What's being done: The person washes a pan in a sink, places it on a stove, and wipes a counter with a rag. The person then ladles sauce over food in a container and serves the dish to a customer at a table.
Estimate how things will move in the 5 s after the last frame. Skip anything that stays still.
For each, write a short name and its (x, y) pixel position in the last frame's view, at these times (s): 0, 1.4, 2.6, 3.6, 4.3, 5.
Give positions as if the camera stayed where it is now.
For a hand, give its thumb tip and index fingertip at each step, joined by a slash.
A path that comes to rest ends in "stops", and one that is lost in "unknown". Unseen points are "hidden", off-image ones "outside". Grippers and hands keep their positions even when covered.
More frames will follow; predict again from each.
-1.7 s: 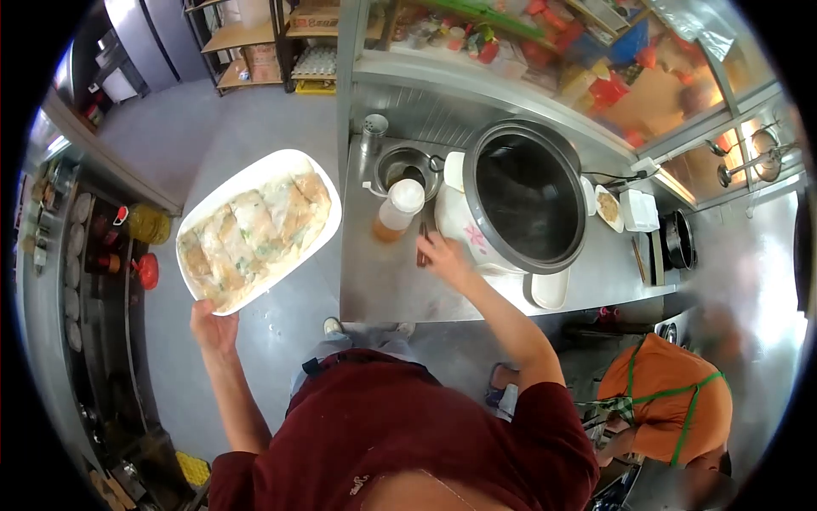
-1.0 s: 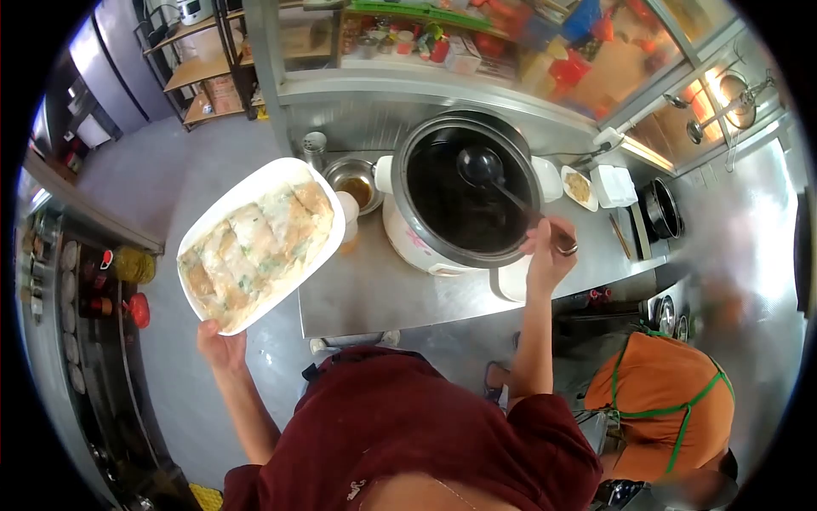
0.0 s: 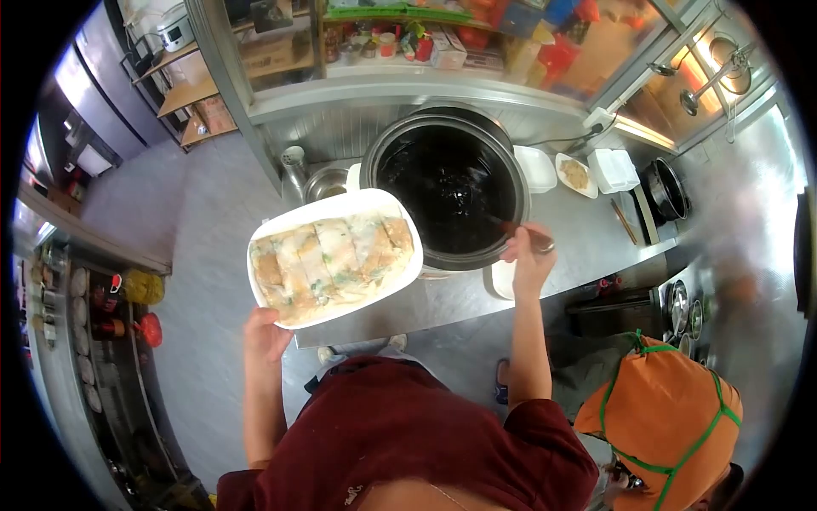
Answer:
ladle with brown handle: (495, 221) (395, 258) (474, 249) (396, 274) (474, 233) (536, 228)
left hand: (272, 312)/(285, 277) (278, 307)/(290, 272) (280, 310)/(294, 275) (284, 316)/(294, 281) (284, 323)/(291, 290) (284, 330)/(279, 291)
right hand: (522, 231)/(523, 227) (495, 273)/(496, 252) (559, 278)/(565, 257) (471, 299)/(475, 274) (577, 249)/(573, 230) (546, 267)/(546, 260)

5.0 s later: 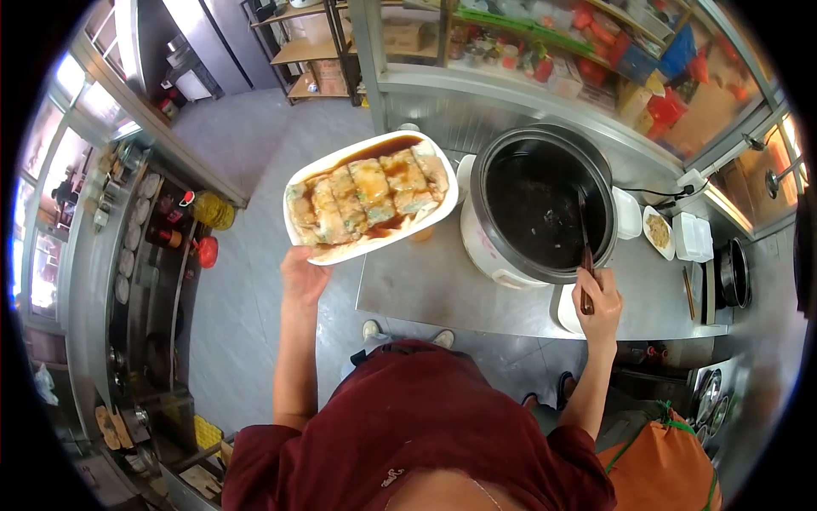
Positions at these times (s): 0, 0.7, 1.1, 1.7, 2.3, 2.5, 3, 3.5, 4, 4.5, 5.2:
white dish of rice noodle rolls: (369, 197) (356, 195) (352, 196) (325, 211) (306, 224) (306, 223) (309, 225) (310, 224) (311, 221) (301, 221) (222, 184)
ladle with brown handle: (585, 236) (498, 198) (491, 236) stops
squeeze bottle of oil: (423, 233) (423, 233) (423, 233) (456, 212) (434, 168) (409, 136) (322, 91) (378, 48) (442, 109) (472, 195) (471, 196)
left hand: (306, 248)/(318, 216) (305, 258)/(308, 225) (308, 261)/(311, 230) (295, 278)/(298, 248) (282, 292)/(281, 260) (281, 287)/(281, 256) (284, 288)/(288, 256) (283, 289)/(286, 257) (281, 292)/(280, 255) (267, 295)/(266, 264) (189, 234)/(202, 212)
right hand: (585, 282)/(585, 271) (497, 218)/(498, 207) (498, 265)/(491, 249) (461, 214)/(486, 194) (437, 163)/(447, 135) (428, 139)/(408, 109) (334, 113)/(322, 105) (374, 65)/(353, 56) (436, 122)/(423, 88) (462, 193)/(478, 175) (419, 214)/(428, 206)

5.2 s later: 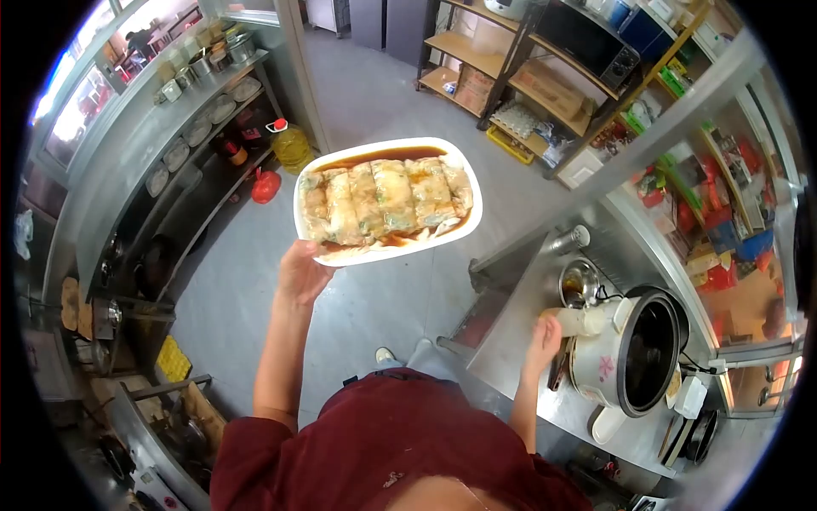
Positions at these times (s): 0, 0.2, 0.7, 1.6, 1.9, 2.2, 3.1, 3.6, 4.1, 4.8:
white dish of rice noodle rolls: (387, 201) (386, 161) (405, 48) outside outside outside outside (191, 14) (169, 28) (146, 47)
left hand: (313, 244)/(335, 214) (312, 197)/(333, 174) (344, 59)/(361, 62) outside outside outside (209, 4)/(211, 6) (180, 22)/(183, 22) (160, 36)/(162, 36) (139, 55)/(141, 54)
right hand: (541, 324)/(549, 318) (511, 206)/(501, 196) (466, 50)/(454, 49) outside outside outside outside (203, 4)/(202, 6) (178, 18)/(177, 20) (152, 38)/(152, 40)

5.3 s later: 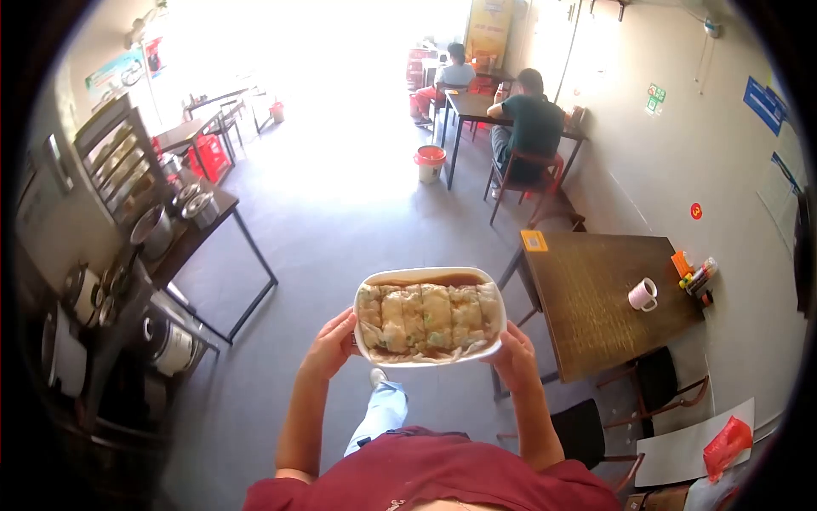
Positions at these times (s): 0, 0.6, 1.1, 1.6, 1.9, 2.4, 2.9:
white dish of rice noodle rolls: (429, 317) (460, 148) (465, 105) (469, 86) (474, 89) (479, 100) (483, 118)
left hand: (351, 313)/(369, 305) (423, 138)/(430, 144) (439, 99)/(443, 103) (450, 79)/(453, 83) (459, 83)/(461, 87) (465, 96)/(467, 98) (472, 114)/(473, 117)
right hand: (504, 332)/(491, 317) (497, 161)/(492, 160) (491, 109)/(487, 110) (488, 91)/(486, 91) (491, 95)/(489, 95) (498, 102)/(491, 104) (503, 121)/(496, 124)

